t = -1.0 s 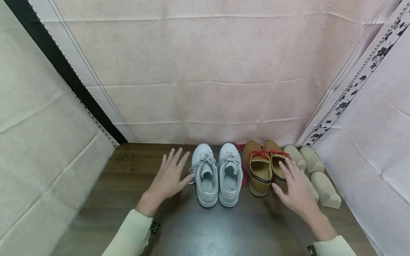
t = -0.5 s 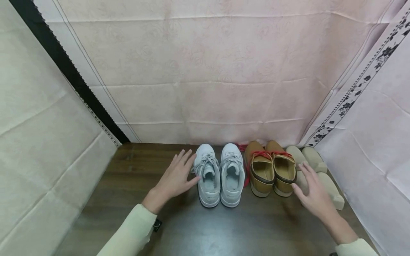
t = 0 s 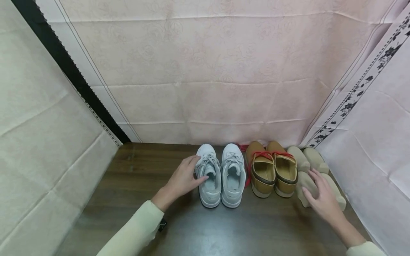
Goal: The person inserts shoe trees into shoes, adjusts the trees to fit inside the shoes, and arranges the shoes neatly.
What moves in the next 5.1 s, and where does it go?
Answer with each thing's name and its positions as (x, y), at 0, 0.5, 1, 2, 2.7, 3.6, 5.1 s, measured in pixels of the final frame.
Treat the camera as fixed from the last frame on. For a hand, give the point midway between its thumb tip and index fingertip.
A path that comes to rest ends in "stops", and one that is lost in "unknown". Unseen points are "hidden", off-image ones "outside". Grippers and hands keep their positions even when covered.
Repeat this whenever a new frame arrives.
beige shoe tree: (306, 188) (306, 188) (306, 188) (307, 187) (307, 187) (307, 187) (310, 173)
right hand: (304, 178) (308, 184) (310, 186) (312, 191) (312, 194) (313, 194) (321, 183)

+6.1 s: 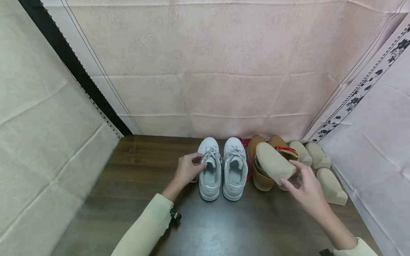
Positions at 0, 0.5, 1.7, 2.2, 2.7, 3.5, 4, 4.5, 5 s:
beige shoe tree: (274, 163) (248, 169) (219, 179) (213, 178) (210, 176) (209, 172) stops
right hand: (284, 171) (260, 172) (226, 175) (220, 173) (215, 167) (210, 166) (207, 165) (204, 168) (204, 169)

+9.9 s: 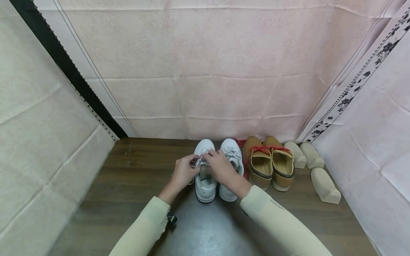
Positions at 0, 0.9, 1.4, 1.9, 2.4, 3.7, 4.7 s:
left hand: (199, 162) (199, 161) (200, 161) (207, 157) (218, 157) (228, 157) (228, 158)
right hand: (203, 165) (209, 163) (225, 162) (240, 166) (257, 167) (296, 177) (325, 184)

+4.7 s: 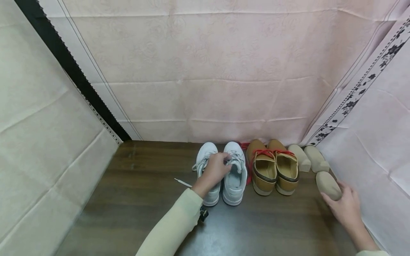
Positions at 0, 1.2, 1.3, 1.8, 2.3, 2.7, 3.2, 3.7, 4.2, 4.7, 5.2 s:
beige shoe tree: (329, 186) (330, 188) (331, 187) (328, 181) (328, 176) (326, 172) (316, 167) (302, 166) (287, 166) (274, 168) (266, 172)
right hand: (331, 188) (337, 194) (337, 194) (337, 189) (336, 185) (333, 180) (324, 175) (311, 173) (297, 171) (285, 171) (276, 173)

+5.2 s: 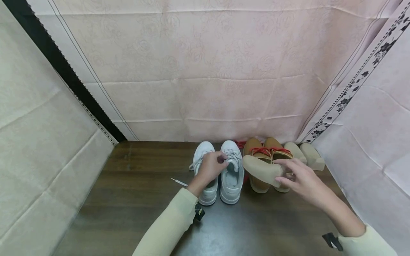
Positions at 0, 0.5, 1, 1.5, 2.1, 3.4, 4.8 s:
beige shoe tree: (263, 170) (252, 174) (244, 177) (241, 179) (241, 177) (234, 173) (235, 171)
right hand: (272, 171) (262, 172) (254, 173) (249, 176) (249, 173) (235, 168) (232, 166)

